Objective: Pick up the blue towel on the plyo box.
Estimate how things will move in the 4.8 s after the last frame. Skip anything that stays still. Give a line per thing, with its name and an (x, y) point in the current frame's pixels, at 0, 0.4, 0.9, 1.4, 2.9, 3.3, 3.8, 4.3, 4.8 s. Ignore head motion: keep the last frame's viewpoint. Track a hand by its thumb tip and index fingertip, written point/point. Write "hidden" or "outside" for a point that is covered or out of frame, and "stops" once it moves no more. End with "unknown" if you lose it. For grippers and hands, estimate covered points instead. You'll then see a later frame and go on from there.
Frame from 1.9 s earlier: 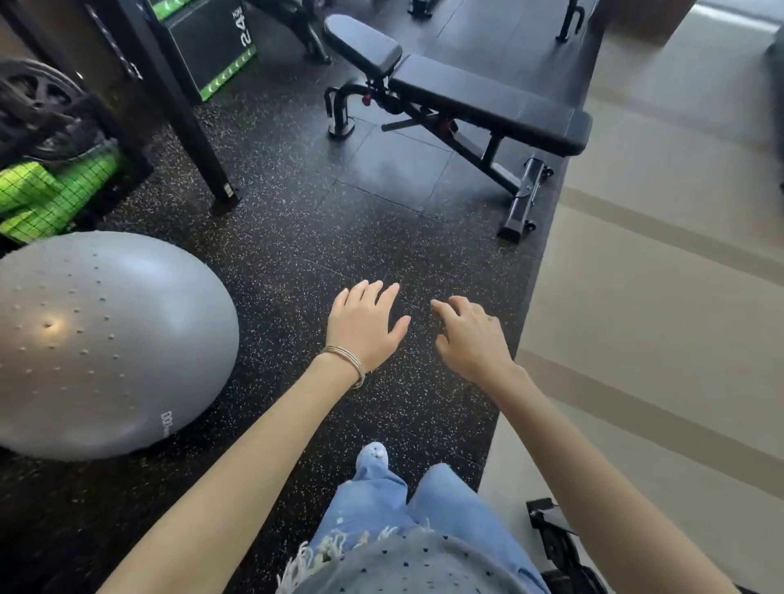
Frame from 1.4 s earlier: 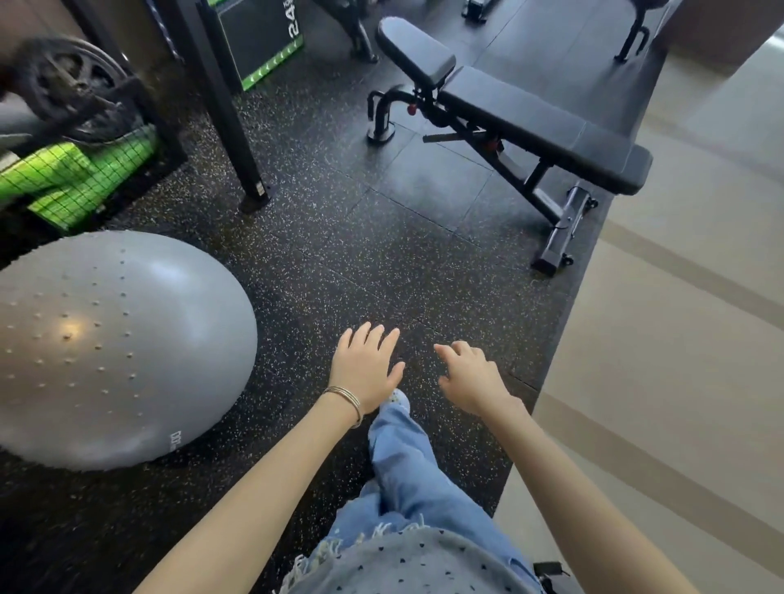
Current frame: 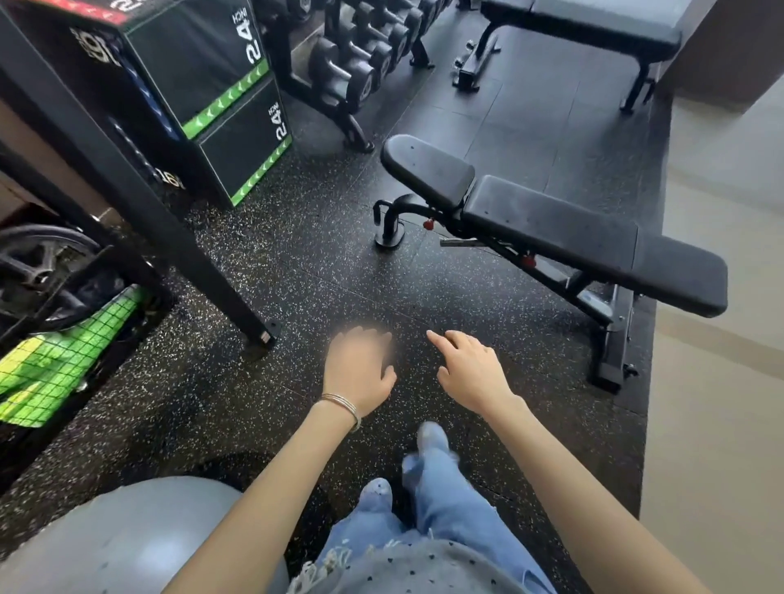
left hand: (391, 361)/(387, 326) (399, 254)/(391, 231) (390, 195)/(381, 180) (350, 113)/(342, 103) (254, 23)/(244, 18) (203, 1)/outside outside outside outside
right hand: (441, 363)/(430, 325) (441, 263)/(429, 237) (433, 196)/(421, 179) (383, 111)/(373, 97) (281, 15)/(270, 9) outside outside outside outside

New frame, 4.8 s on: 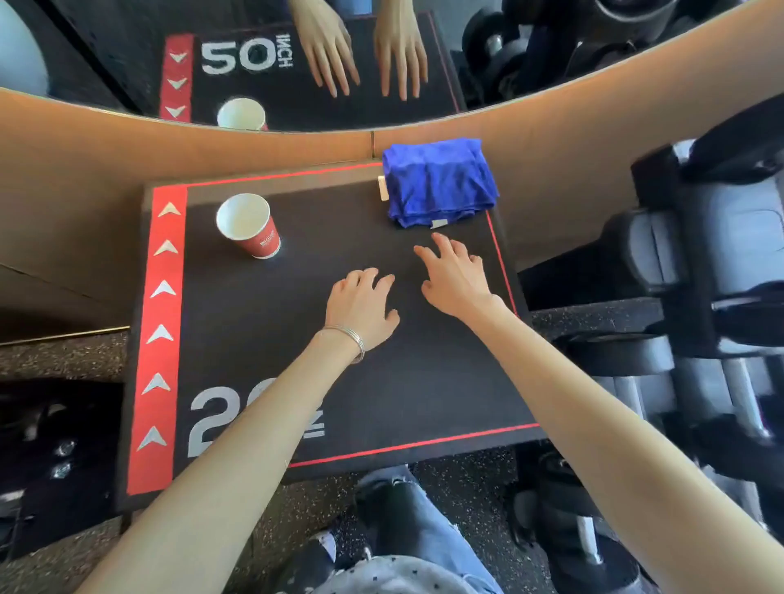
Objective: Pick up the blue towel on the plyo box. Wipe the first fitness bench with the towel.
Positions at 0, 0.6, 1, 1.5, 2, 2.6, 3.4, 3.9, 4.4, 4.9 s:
blue towel: (439, 181) (441, 178) (440, 205) (429, 321) (401, 401) (395, 418) outside outside outside outside
left hand: (394, 306)/(388, 270) (396, 292)/(393, 255) (373, 311)/(371, 275) (346, 375)/(355, 335) (324, 417)/(352, 378) (303, 397)/(334, 368) (332, 501)/(377, 500) outside outside outside
right hand: (428, 281)/(422, 242) (442, 220)/(432, 195) (450, 245)/(432, 229) (443, 395)/(425, 374) (380, 430)/(397, 406) (341, 416)/(387, 383) (388, 581)/(422, 588) outside outside outside

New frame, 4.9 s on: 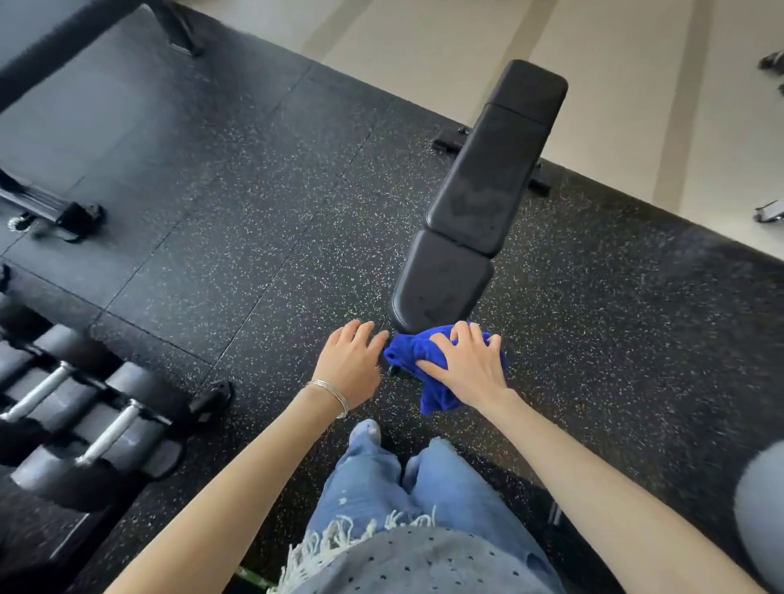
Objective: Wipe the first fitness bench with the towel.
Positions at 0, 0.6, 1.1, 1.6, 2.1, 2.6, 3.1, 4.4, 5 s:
blue towel: (445, 364) (461, 300) (441, 298) (430, 279) (432, 291) (423, 275) (441, 245) (478, 272) (461, 299)
left hand: (378, 360)/(386, 321) (412, 314)/(409, 287) (415, 314)/(404, 283) (407, 310)/(397, 278) (402, 318)/(395, 283) stops
right hand: (422, 360)/(441, 349) (442, 301)/(454, 292) (420, 299)/(431, 294) (416, 289)/(417, 276) (415, 297)/(421, 286) (408, 282)/(411, 274) (433, 244)/(439, 237) (471, 273)/(479, 266) (453, 299)/(462, 294)

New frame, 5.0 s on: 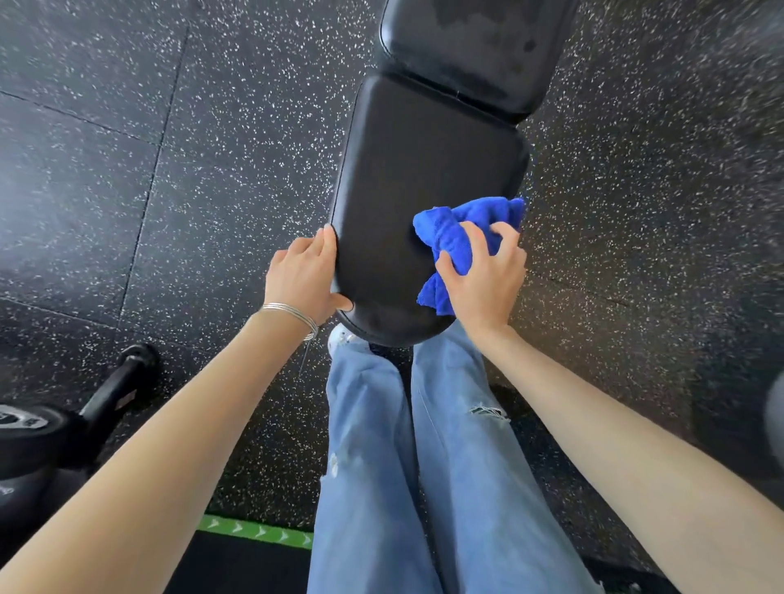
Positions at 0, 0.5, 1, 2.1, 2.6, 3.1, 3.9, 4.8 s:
blue towel: (466, 247) (427, 312) (342, 235) (443, 181) (437, 114) (475, 157) (475, 51) (425, 23)
left hand: (350, 303)/(326, 223) (326, 311)/(318, 231) (290, 315)/(264, 248) (377, 243)/(337, 183) (399, 199)/(347, 146) (415, 167)/(371, 112) (427, 137)/(378, 83) (432, 98)/(365, 67)
right hand: (450, 251)/(466, 232) (412, 335)/(419, 308) (320, 249)/(324, 229) (419, 177)/(431, 155) (423, 115)/(428, 90) (455, 174)/(458, 143) (461, 77)/(449, 54) (437, 74)/(416, 53)

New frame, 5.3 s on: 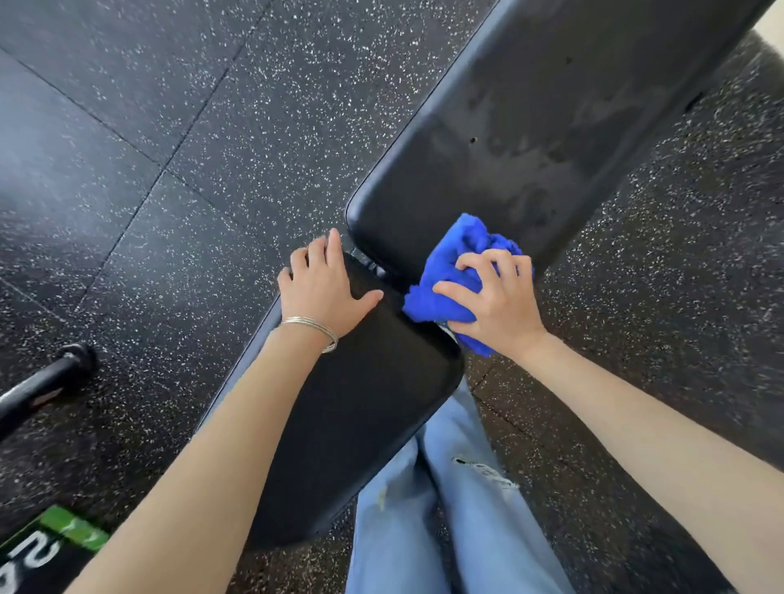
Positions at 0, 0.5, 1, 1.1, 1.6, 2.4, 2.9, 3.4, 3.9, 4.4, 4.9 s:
blue towel: (466, 282) (514, 188) (556, 218) (575, 170) (545, 153) (485, 87) (532, 6) (579, 78) (594, 187) (597, 165) (620, 60)
left hand: (379, 289)/(328, 225) (411, 238)/(377, 159) (423, 237)/(377, 156) (423, 236)/(376, 157) (423, 231)/(367, 154) (436, 229)/(362, 160) (435, 219)/(366, 157) (467, 165)/(410, 95) (487, 142)/(441, 63) (491, 138)/(440, 67) (502, 110)/(439, 56)
right hand: (454, 304)/(445, 286) (495, 181)/(512, 163) (538, 231)/(542, 202) (559, 169)/(577, 144) (540, 178)/(526, 157) (450, 91)/(461, 64) (511, 14)/outside (574, 107)/(556, 86) (599, 216)/(571, 192) (575, 200)/(564, 166) (595, 97)/(590, 64)

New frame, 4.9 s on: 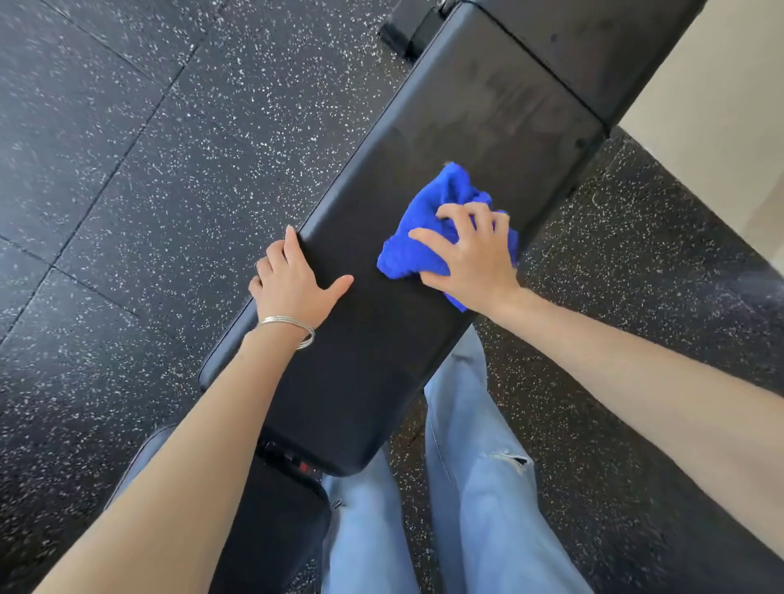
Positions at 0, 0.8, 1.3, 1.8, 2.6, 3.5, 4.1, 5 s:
blue towel: (447, 234) (472, 115) (400, 146) (382, 146) (534, 161) (599, 114) (598, 109) (627, 72)
left hand: (348, 274)/(284, 226) (380, 233)/(306, 195) (380, 239)/(306, 196) (384, 230)/(317, 201) (423, 171)/(362, 114) (467, 97)/(408, 55) (480, 68)/(419, 35) (526, 52)/(448, 1)
right hand: (430, 265)/(423, 235) (472, 135)/(457, 107) (402, 168)/(376, 138) (365, 178)/(359, 149) (520, 176)/(525, 152) (587, 132)/(586, 111) (594, 136)/(587, 110) (631, 106)/(616, 80)

